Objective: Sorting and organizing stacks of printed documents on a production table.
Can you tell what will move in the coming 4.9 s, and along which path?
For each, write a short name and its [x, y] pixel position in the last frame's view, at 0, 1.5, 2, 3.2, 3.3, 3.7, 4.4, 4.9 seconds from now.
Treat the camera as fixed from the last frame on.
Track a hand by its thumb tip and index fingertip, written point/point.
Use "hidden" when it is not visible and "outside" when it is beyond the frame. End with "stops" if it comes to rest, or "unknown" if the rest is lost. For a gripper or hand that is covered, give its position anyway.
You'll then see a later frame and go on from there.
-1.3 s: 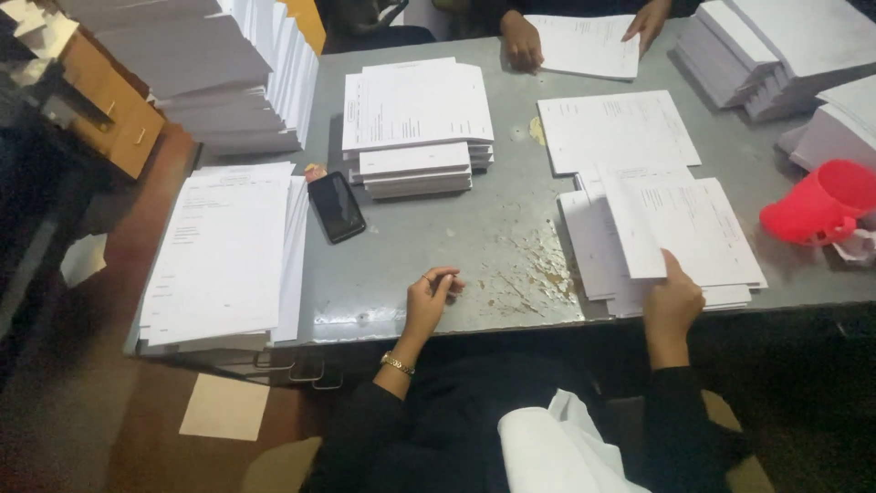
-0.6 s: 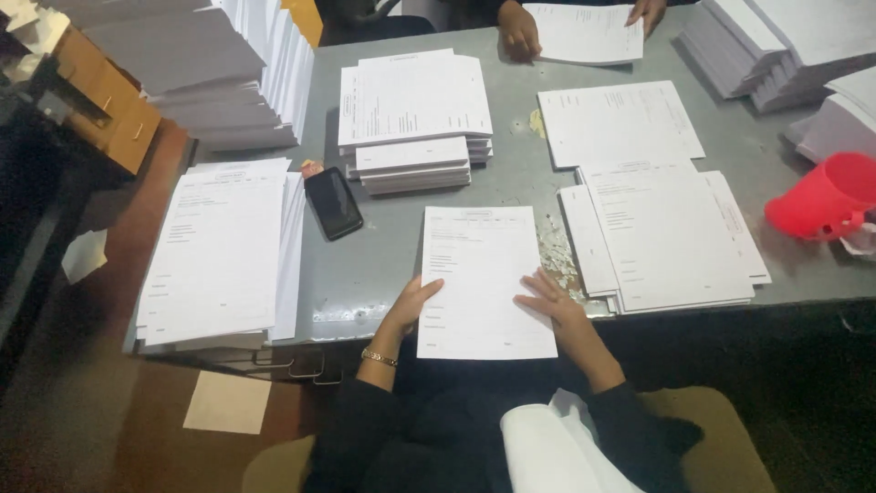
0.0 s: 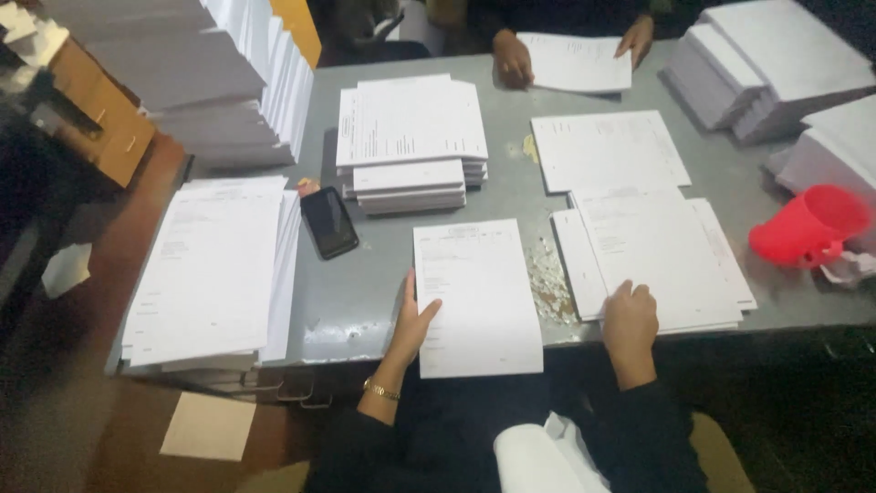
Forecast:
stack of printed forms: [475, 297] [485, 304] [481, 307] [482, 302] [480, 302] [450, 304] [485, 305] [484, 303]
printed form set: [654, 257] [492, 309] hidden hidden hidden hidden hidden hidden
printed form set: [721, 253] [721, 253] [647, 259] [661, 256] [650, 235] [528, 272] [494, 304] hidden
left hand: [440, 302]/[414, 274] [453, 306]/[445, 305] [446, 303]/[439, 294] [449, 301]/[428, 286] stops
right hand: [613, 296]/[627, 289] [467, 368]/[459, 350] [626, 318]/[621, 291] [641, 293]/[640, 286] [658, 285]/[660, 284] [576, 321]/[573, 306] [543, 328]/[521, 321] [613, 311]/[623, 293]

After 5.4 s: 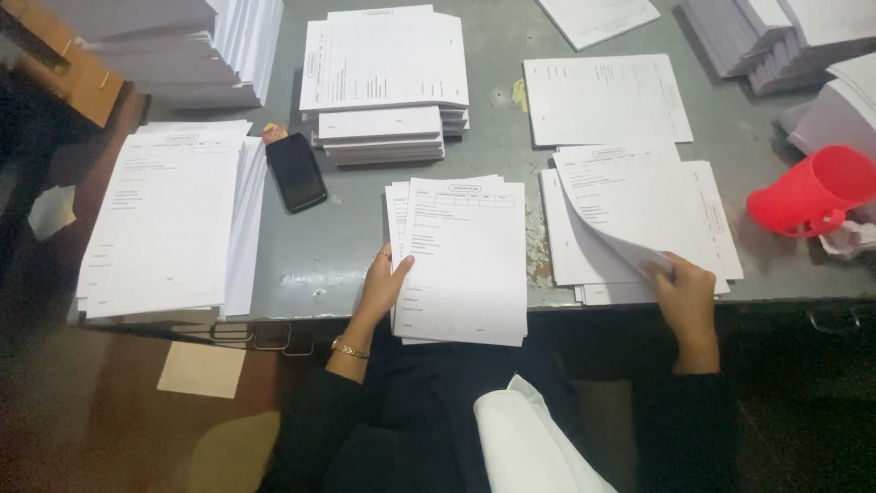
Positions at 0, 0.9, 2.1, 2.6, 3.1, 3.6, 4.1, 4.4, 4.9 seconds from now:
stack of printed forms: [460, 262] [463, 267] [464, 267] [455, 269] [458, 268] [452, 284] [461, 303] [479, 322] [458, 231]
printed form set: [632, 208] [468, 273] hidden hidden hidden hidden hidden hidden hidden
printed form set: [714, 219] [714, 219] [654, 222] [655, 195] [455, 275] hidden hidden hidden hidden
left hand: [416, 253]/[399, 237] [408, 253]/[409, 248] [411, 251]/[411, 245] [407, 254]/[411, 237] [417, 259]/[414, 247] [417, 299]/[401, 283] [344, 322]/[355, 309] [357, 319]/[401, 328] [364, 264]/[353, 259]
right hand: [646, 266]/[648, 259] [585, 285]/[583, 256] [611, 263]/[598, 234] [637, 243]/[651, 251] [528, 299]/[518, 276] [551, 332]/[518, 328] [507, 344]/[512, 317] [549, 333]/[552, 316] [530, 266]/[536, 254]

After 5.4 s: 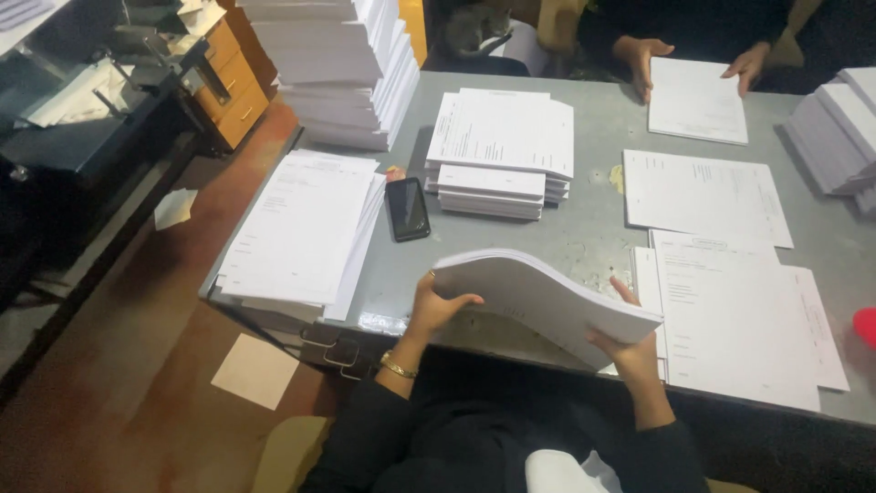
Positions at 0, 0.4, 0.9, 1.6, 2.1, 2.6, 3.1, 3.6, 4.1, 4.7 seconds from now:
stack of printed forms: [541, 301] [550, 301] [544, 315] [547, 308] [545, 307] [548, 306] [546, 301] [539, 302] [533, 340] [514, 358]
left hand: [487, 299]/[462, 265] [477, 280]/[470, 269] [477, 308]/[457, 281] [480, 285]/[466, 287] [474, 293]/[465, 294] [471, 303]/[464, 299] [471, 311]/[464, 307] [423, 281]/[484, 293] [486, 349]/[489, 343] [462, 356]/[466, 346]
right hand: [582, 332]/[616, 284] [589, 320]/[623, 298] [597, 332]/[621, 310] [590, 329]/[623, 306] [574, 326]/[616, 304] [575, 320]/[607, 309] [576, 327]/[601, 313] [578, 381]/[577, 358] [632, 391]/[604, 379] [558, 385]/[559, 380]

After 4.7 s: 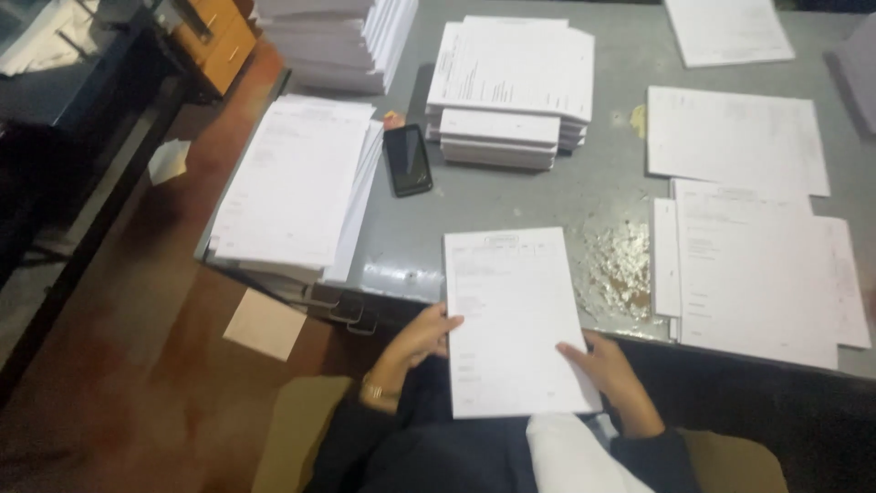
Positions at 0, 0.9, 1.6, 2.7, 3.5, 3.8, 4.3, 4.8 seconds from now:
stack of printed forms: [517, 322] [527, 320] [526, 311] [530, 322] [518, 293] [524, 304] [542, 341] [552, 244]
left hand: [464, 320]/[468, 309] [468, 324]/[476, 329] [470, 313]/[474, 311] [476, 335]/[477, 330] [498, 330]/[499, 325] [465, 318]/[466, 317] [451, 313]/[467, 315] [480, 255]/[465, 232]
right hand: [561, 349]/[562, 343] [576, 346]/[577, 333] [576, 339]/[577, 332] [579, 346]/[581, 330] [561, 345]/[566, 330] [565, 361]/[571, 338] [608, 366]/[608, 345] [602, 292]/[619, 282]

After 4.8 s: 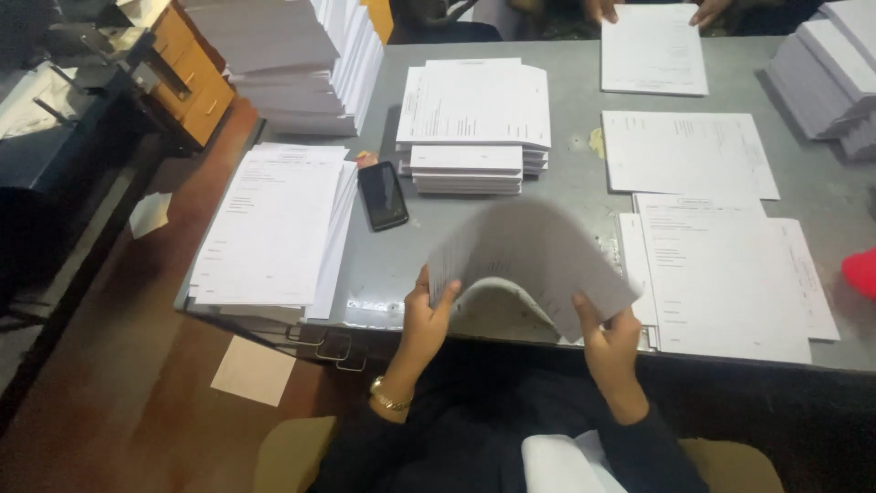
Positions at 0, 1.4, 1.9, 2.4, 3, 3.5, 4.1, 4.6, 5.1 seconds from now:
stack of printed forms: [527, 260] [515, 275] [511, 274] [513, 279] [529, 310] [501, 326] [494, 330] [543, 235] [522, 255]
left hand: [459, 278]/[442, 257] [443, 275]/[440, 272] [457, 287]/[441, 281] [450, 293]/[438, 286] [410, 308]/[455, 309] [464, 359]/[463, 340] [452, 352]/[450, 333] [463, 288]/[458, 268] [460, 295]/[459, 285]
right hand: [582, 302]/[596, 291] [549, 299]/[588, 280] [554, 309]/[587, 286] [554, 305]/[568, 302] [580, 351]/[575, 336] [575, 368]/[553, 360] [536, 356]/[543, 319] [567, 295]/[587, 267] [553, 300]/[570, 277]

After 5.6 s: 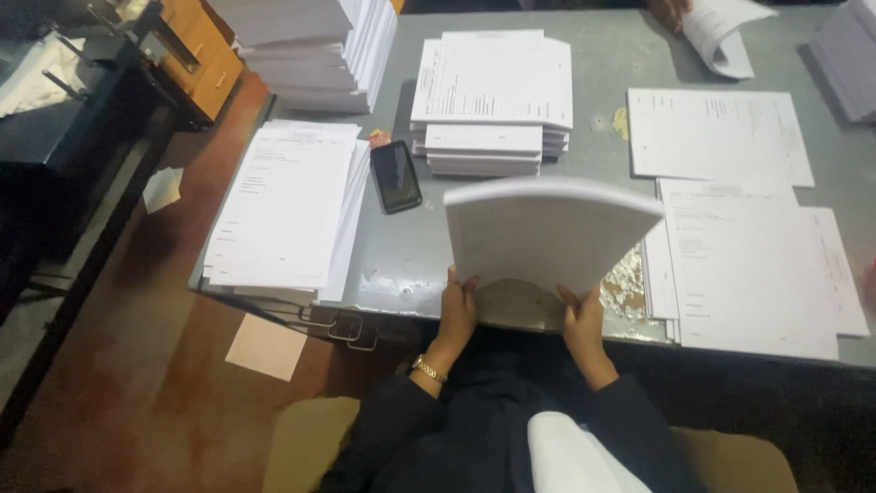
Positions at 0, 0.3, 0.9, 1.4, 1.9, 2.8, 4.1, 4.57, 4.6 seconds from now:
stack of printed forms: [545, 237] [522, 265] [513, 293] [541, 355] [541, 275] [533, 268] [523, 327] [527, 318] [523, 319]
left hand: [476, 278]/[471, 264] [468, 303]/[458, 279] [499, 357]/[491, 347] [399, 320]/[443, 327] [450, 297]/[445, 286] [459, 267]/[442, 254] [447, 309]/[448, 305] [447, 299]/[450, 294] [447, 299]/[451, 295]
right hand: [562, 289]/[582, 269] [563, 316]/[576, 277] [571, 361]/[569, 338] [623, 382]/[616, 358] [615, 322]/[626, 293] [574, 295]/[604, 271] [591, 354]/[582, 331] [595, 354]/[594, 335] [594, 351]/[595, 331]

